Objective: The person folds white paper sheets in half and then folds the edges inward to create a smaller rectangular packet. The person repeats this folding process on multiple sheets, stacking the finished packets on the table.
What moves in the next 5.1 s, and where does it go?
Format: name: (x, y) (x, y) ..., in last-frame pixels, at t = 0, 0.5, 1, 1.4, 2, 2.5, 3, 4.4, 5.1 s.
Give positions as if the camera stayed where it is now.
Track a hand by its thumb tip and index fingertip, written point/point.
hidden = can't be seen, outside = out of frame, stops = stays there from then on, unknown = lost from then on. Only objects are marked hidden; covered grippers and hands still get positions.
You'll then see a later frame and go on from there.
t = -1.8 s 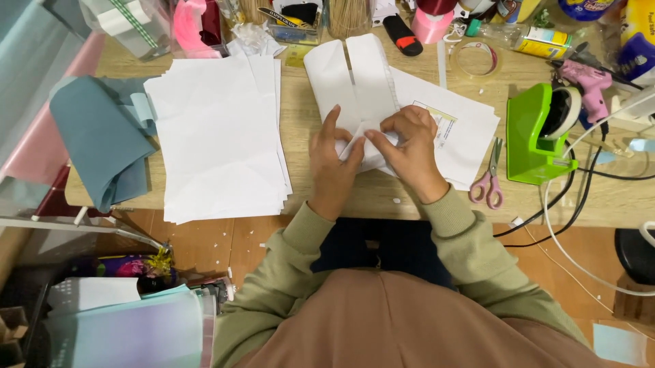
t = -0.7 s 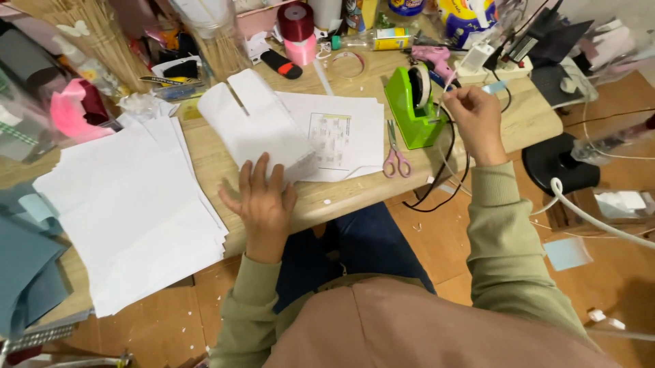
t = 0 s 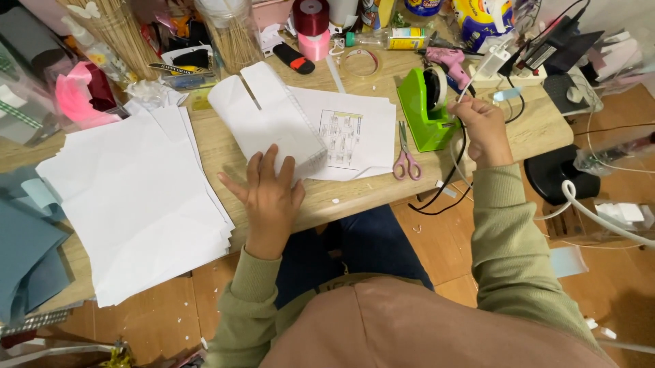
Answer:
white folded paper packet: (268, 121) (265, 119) (254, 120) (254, 122) (256, 125) (256, 128) (255, 127) (264, 129) (271, 133)
piece of clear tape: (448, 114) (451, 126) (447, 135) (342, 137) (262, 125) (265, 123) (266, 123) hidden hidden
left hand: (296, 179)/(290, 162) (298, 183)/(293, 168) (274, 174)/(294, 155) (271, 182)/(292, 160) (301, 185)/(299, 157) (304, 186)/(300, 157) (305, 185)/(301, 156) (308, 182)/(286, 162) (253, 149)/(236, 124)
right hand: (450, 105)/(454, 105) (452, 128)/(454, 136) (449, 138)/(450, 138) (350, 149)/(346, 149) (268, 141)/(272, 141) (272, 141)/(277, 142) (275, 145)/(269, 136) (297, 133)/(297, 98) (288, 148)/(296, 111)

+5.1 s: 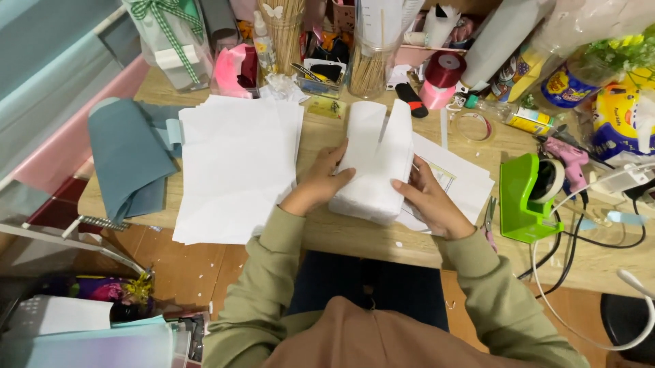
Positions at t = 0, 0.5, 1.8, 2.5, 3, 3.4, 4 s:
white folded paper packet: (375, 160) (377, 187) (361, 202) (363, 210) stops
left hand: (353, 168)/(345, 140) (356, 163)/(386, 167) (340, 202)/(348, 186) (345, 208)/(352, 204) (348, 212)/(355, 205) (351, 227)/(354, 205) (341, 277)/(350, 203)
right hand: (389, 181)/(405, 150) (380, 302)/(363, 276) (408, 208)/(394, 184) (368, 276)/(363, 269) (368, 264)/(359, 259) (366, 261)/(363, 255) (359, 227)/(369, 213)

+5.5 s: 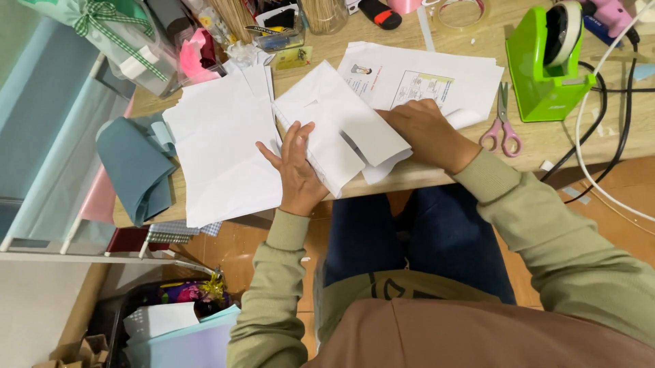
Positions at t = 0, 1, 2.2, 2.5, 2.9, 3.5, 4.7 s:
white folded paper packet: (338, 127) (334, 124) (334, 115) (333, 112) (333, 112) (329, 109) (313, 108)
left hand: (345, 161)/(300, 135) (345, 160)/(302, 135) (390, 181)/(336, 131) (339, 139)/(338, 141) (337, 140)/(336, 140) (336, 135)/(332, 139) (324, 130)/(329, 141)
right hand: (395, 147)/(377, 116) (375, 140)/(369, 115) (378, 135)/(382, 136) (380, 137)/(380, 131) (385, 138)/(376, 120) (377, 153)/(382, 130) (349, 128)/(369, 101)

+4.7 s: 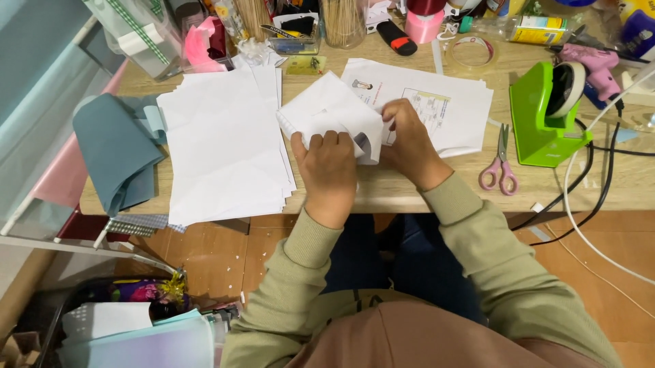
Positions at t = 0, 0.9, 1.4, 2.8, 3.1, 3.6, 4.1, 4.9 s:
left hand: (338, 141)/(343, 153) (343, 153)/(344, 157) (347, 196)/(295, 155) (331, 196)/(307, 176) (322, 191)/(281, 160) (319, 176)/(292, 152) (306, 188)/(302, 163) (328, 180)/(289, 159)
right hand: (362, 142)/(386, 119) (356, 141)/(360, 119) (353, 149)/(356, 123) (344, 149)/(347, 122) (343, 149)/(347, 121) (344, 147)/(347, 120) (349, 144)/(352, 117) (349, 147)/(353, 119)

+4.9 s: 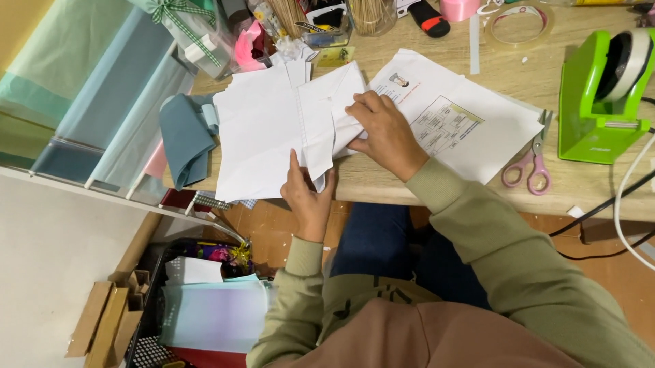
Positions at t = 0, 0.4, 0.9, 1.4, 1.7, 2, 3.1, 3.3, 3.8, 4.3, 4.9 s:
white folded paper packet: (329, 114) (328, 114) (324, 112) (326, 111) (323, 112) (320, 113) (297, 115) (291, 116) (298, 119) (311, 119) (312, 120)
left hand: (331, 171)/(291, 151) (328, 160)/(294, 143) (314, 162)/(303, 131) (332, 143)/(328, 122) (331, 138)/(327, 124) (330, 139)/(325, 126) (309, 139)/(321, 139) (306, 141)/(317, 140) (317, 137)/(323, 131) (330, 144)/(334, 130) (330, 144)/(335, 131)
right hand: (347, 140)/(348, 113) (344, 141)/(347, 113) (345, 141)/(346, 113) (341, 142)/(344, 110) (345, 141)/(342, 111) (342, 146)/(334, 117) (299, 168)/(298, 163) (295, 167)/(297, 168) (305, 171)/(311, 172) (321, 170)/(318, 151) (325, 173)/(329, 173)

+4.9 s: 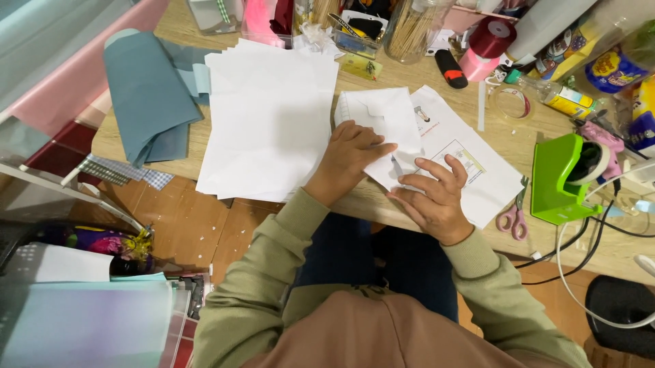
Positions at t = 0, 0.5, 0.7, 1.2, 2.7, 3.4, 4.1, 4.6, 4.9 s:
white folded paper packet: (381, 133) (380, 132) (380, 130) (382, 127) (382, 124) stops
left hand: (387, 160)/(393, 149) (384, 153)/(391, 150) (385, 153)/(393, 150) (388, 173)/(388, 133) (393, 170)/(388, 150) stops
right hand: (391, 192)/(397, 193) (400, 158)/(403, 154) (399, 158)/(402, 154) (391, 169)/(393, 156) (395, 156)/(392, 151) (403, 155)/(396, 152) (389, 196)/(396, 141) (400, 145)/(393, 135) (407, 145)/(407, 144)

